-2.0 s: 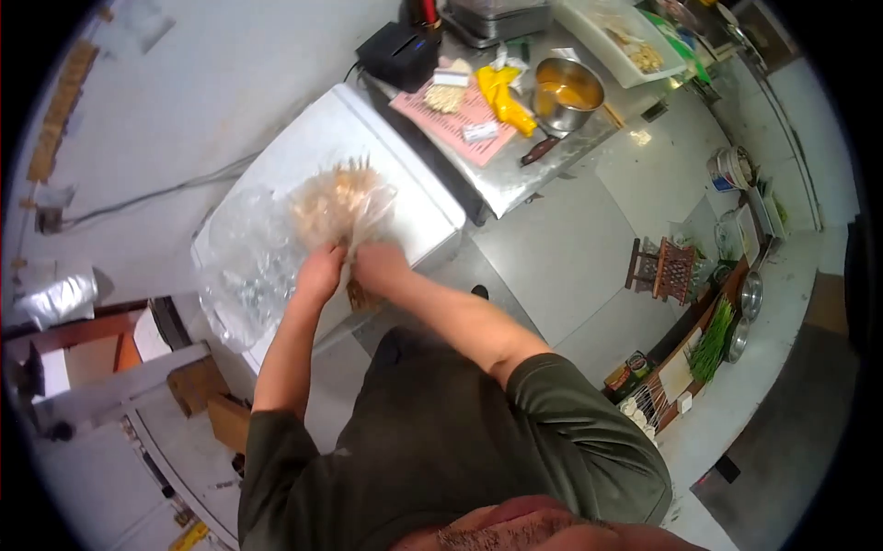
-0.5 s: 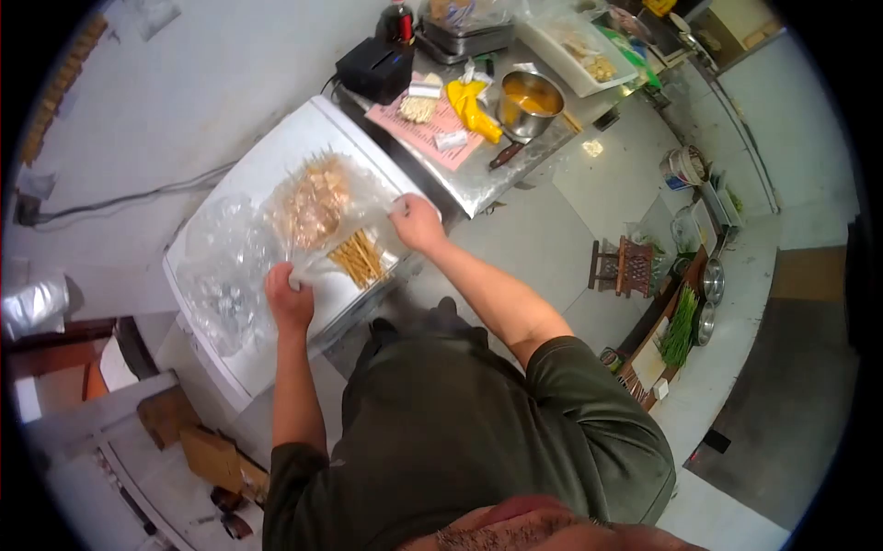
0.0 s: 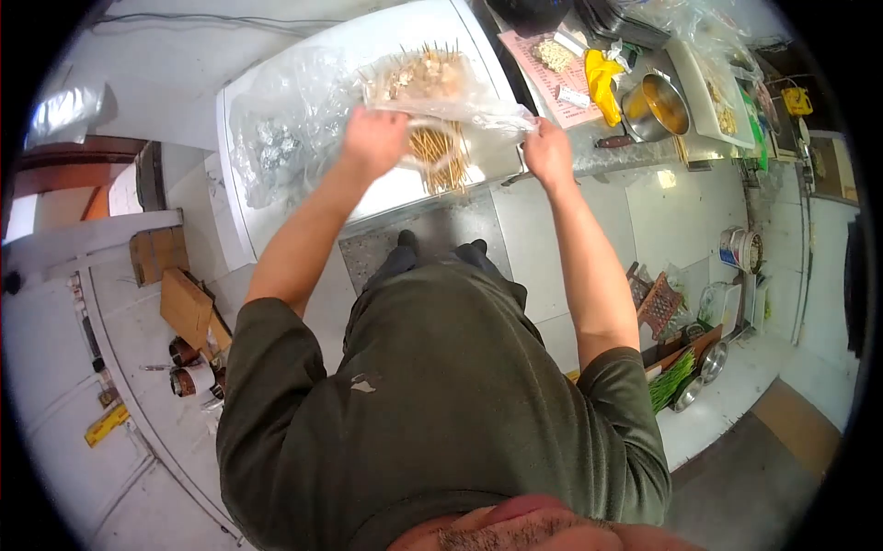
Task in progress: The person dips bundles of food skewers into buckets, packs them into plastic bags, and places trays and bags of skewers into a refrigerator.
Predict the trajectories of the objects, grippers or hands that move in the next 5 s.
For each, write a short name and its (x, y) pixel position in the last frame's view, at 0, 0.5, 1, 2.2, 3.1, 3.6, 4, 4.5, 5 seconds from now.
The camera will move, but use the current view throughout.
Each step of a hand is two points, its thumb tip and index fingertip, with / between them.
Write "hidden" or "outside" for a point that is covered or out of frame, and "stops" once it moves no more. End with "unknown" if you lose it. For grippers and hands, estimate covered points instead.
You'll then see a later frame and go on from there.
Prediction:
clear plastic bag: (435, 99) (420, 88) (416, 106) (418, 110) (418, 110) (424, 107) (420, 111) (416, 104) (419, 110)
left hand: (411, 144)/(406, 119) (360, 97)/(357, 88) (376, 180)/(360, 157) (423, 121)/(432, 122) (415, 139)/(413, 137) (414, 137)/(417, 136) (411, 136)/(416, 136) (398, 141)/(398, 142) (397, 135)/(406, 138)
right hand: (525, 123)/(528, 128) (457, 123)/(480, 108) (437, 128)/(446, 116) (439, 130)/(445, 124) (431, 143)/(435, 129) (462, 137)/(454, 130) (454, 135)/(456, 134) (462, 134)/(462, 129) (445, 141)/(448, 140)

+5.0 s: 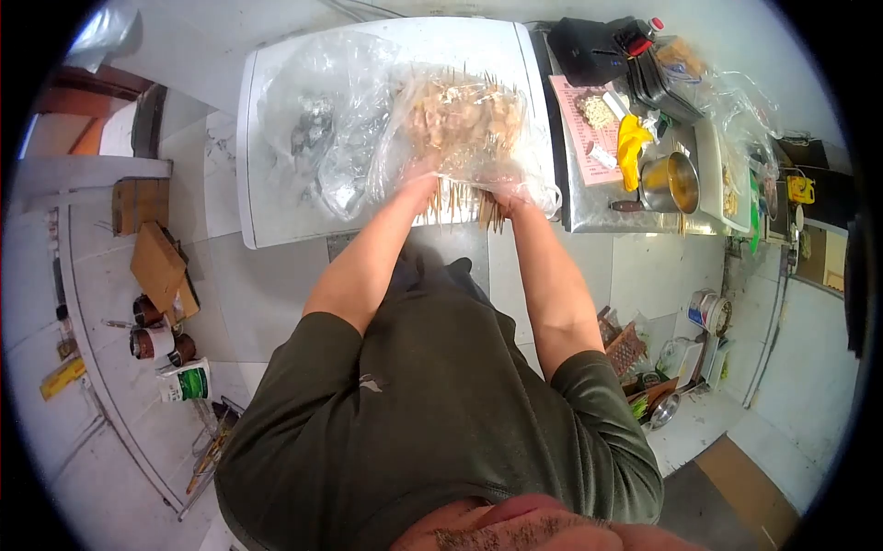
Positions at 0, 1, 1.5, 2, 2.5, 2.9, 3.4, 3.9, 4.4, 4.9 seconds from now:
clear plastic bag: (461, 135) (449, 137) (448, 134) (443, 129) (437, 128) (440, 117) (450, 124) (452, 101) (445, 112) (450, 99)
large bundle of bamboo meat skewers: (466, 138) (493, 136) (500, 129) (492, 141) (495, 152) (502, 168) (497, 168) (504, 158) (501, 164) (488, 146)
smaller bunch of bamboo meat skewers: hidden (429, 135) (426, 127) (421, 122) (417, 115) (416, 105) (423, 111) (415, 94) (413, 95) (423, 87)
left hand: (434, 155)/(439, 159) (430, 161)/(443, 169) (416, 149)/(420, 153) (406, 141)/(405, 150) (418, 131)/(418, 135) (414, 121)/(419, 134) (451, 152)/(421, 120) (414, 121)/(418, 129) (415, 130)/(408, 140) (430, 126)/(427, 132)
right hand: (478, 173)/(480, 171) (472, 158)/(494, 146) (488, 163)/(498, 158) (479, 181)/(492, 163) (480, 183)/(476, 186) (493, 212)/(497, 207) (478, 199)/(482, 204) (479, 185)/(480, 184) (473, 191)/(473, 195) (459, 176)/(461, 172)

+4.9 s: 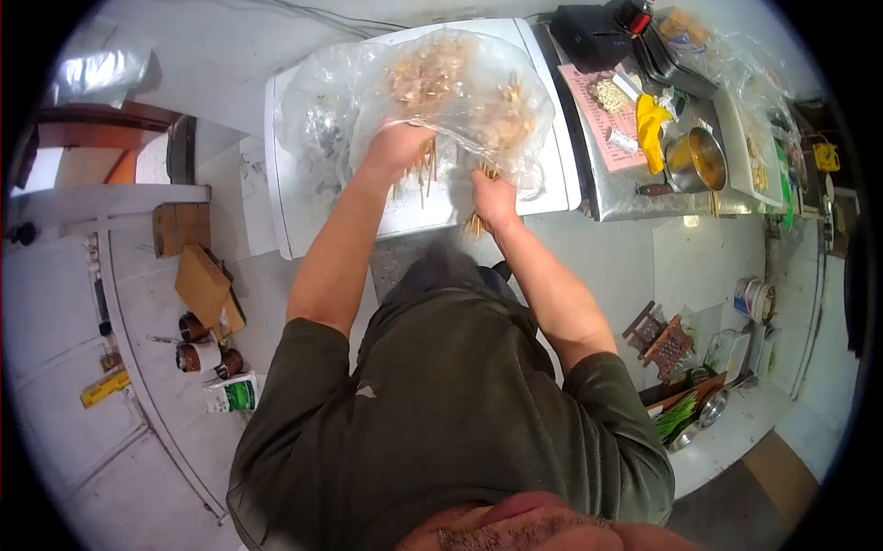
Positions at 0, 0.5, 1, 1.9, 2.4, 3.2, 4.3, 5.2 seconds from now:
clear plastic bag: (455, 99) (462, 95) (455, 86) (445, 92) (445, 92) (452, 94) (450, 105) (422, 99)
large bundle of bamboo meat skewers: (501, 141) (501, 127) (481, 110) (453, 105) (452, 103) (447, 93) (457, 104) (549, 197)
smaller bunch of bamboo meat skewers: (425, 91) (415, 103) (417, 99) hidden hidden hidden hidden (483, 127)
left hand: (437, 127)/(436, 133) (423, 135)/(426, 142) (426, 131)/(433, 133) (462, 136)/(457, 130) (446, 152)/(444, 145) (409, 72)/(401, 68) (377, 71)/(381, 83) (336, 51)/(330, 56)
right hand: (475, 173)/(478, 169) (471, 165)/(484, 162) (456, 146)/(472, 143) (476, 123)/(479, 127) (467, 143)/(454, 141) (458, 144)/(461, 139) (478, 153)/(474, 142) (589, 273)/(578, 257)

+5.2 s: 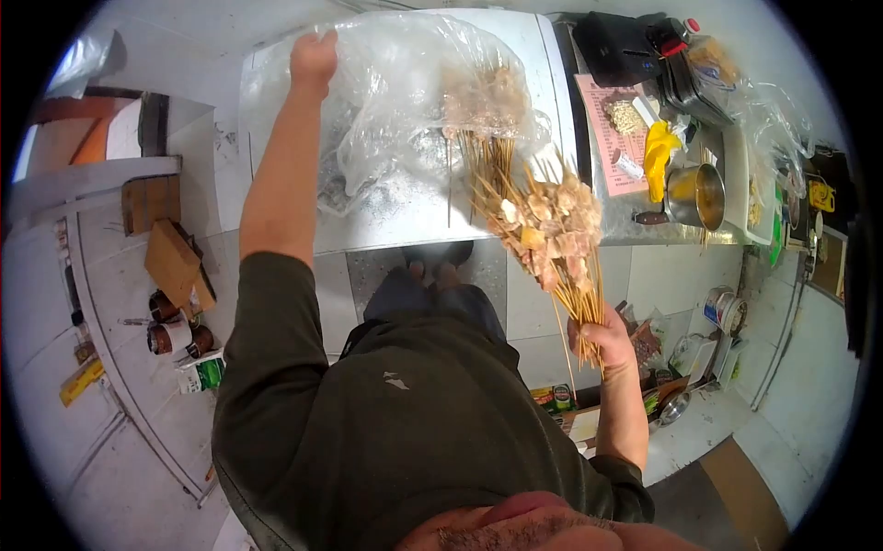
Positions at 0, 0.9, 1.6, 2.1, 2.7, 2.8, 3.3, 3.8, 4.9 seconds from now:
clear plastic bag: (421, 94) (473, 115) (473, 115) hidden hidden hidden hidden hidden hidden
large bundle of bamboo meat skewers: (555, 241) (218, 274) (190, 221) (225, 139) (253, 149) (256, 154) (247, 158) (261, 142) (272, 122)
single bamboo meat skewer: hidden hidden hidden (272, 186) (259, 178) (248, 180) (243, 170) hidden hidden
left hand: (329, 34)/(321, 38) (241, 302)/(251, 286) (200, 237)/(217, 234) (278, 187)/(283, 188) (258, 175)/(261, 177) (250, 181)/(252, 181) (241, 186)/(238, 180) (253, 172)/(254, 166) (292, 142)/(297, 139)
right hand: (584, 329)/(574, 306) (261, 334)/(247, 289) (191, 253)/(193, 243) (230, 156)/(236, 152) (254, 166)/(259, 163) (256, 170)/(261, 166) (254, 176)/(259, 177) (262, 158)/(269, 155) (276, 127)/(277, 118)

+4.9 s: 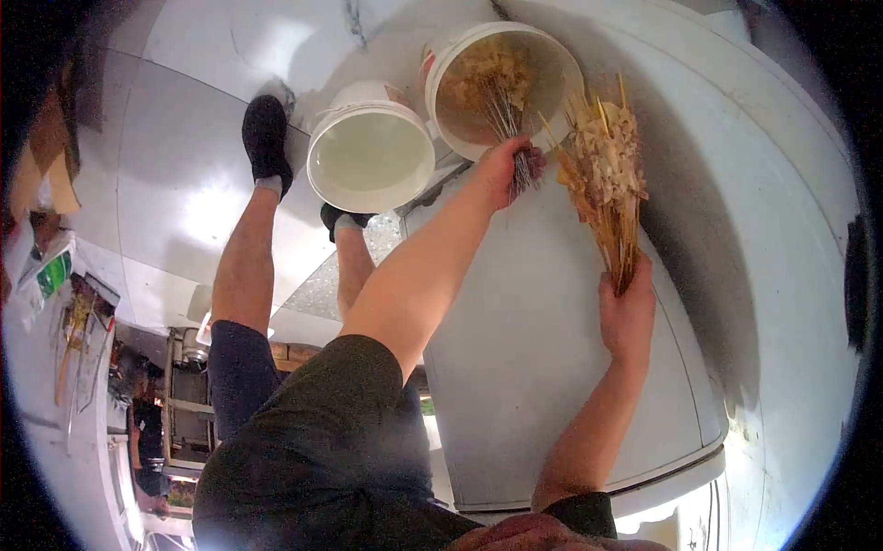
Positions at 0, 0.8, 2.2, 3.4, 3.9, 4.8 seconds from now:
large bundle of bamboo meat skewers: (607, 176) (590, 156) (513, 66) (530, 69) stops
bundle of metal food skewers: (499, 102) (497, 123) (483, 139) (506, 122) (512, 126) (493, 143)
left hand: (519, 133)/(532, 147) (528, 149)/(527, 157) (508, 182)/(505, 189) (523, 136)/(536, 148) (530, 161)/(535, 183) (522, 209)/(518, 206)
right hand: (609, 276)/(630, 250) (635, 263)/(650, 224) (582, 98)/(581, 76) (634, 138)/(643, 139) (541, 168)/(546, 169) (494, 122)/(508, 118)

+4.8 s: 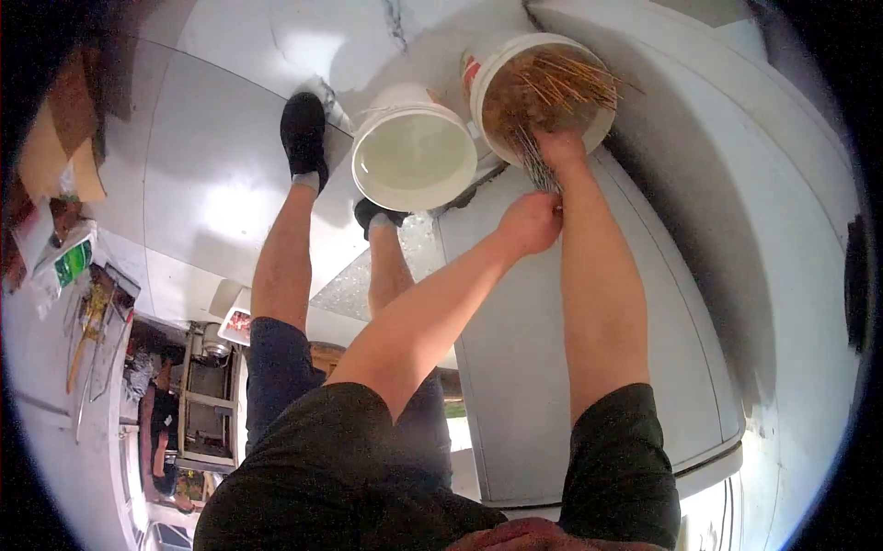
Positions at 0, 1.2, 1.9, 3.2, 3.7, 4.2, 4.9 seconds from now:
single metal food skewer: hidden hidden (575, 156) (581, 130) (588, 225) stops
left hand: (563, 213)/(558, 210) (531, 202)/(527, 201) (528, 197)/(523, 200) (515, 203)/(510, 203) (543, 116)/(526, 84) (606, 95)/(624, 65) (584, 82)/(599, 56)
right hand: (532, 129)/(544, 125) (552, 129)/(557, 127) (585, 195)/(582, 192) (594, 161)/(602, 167) (592, 111)/(597, 101) (646, 128)/(637, 123) (656, 151)/(653, 140)

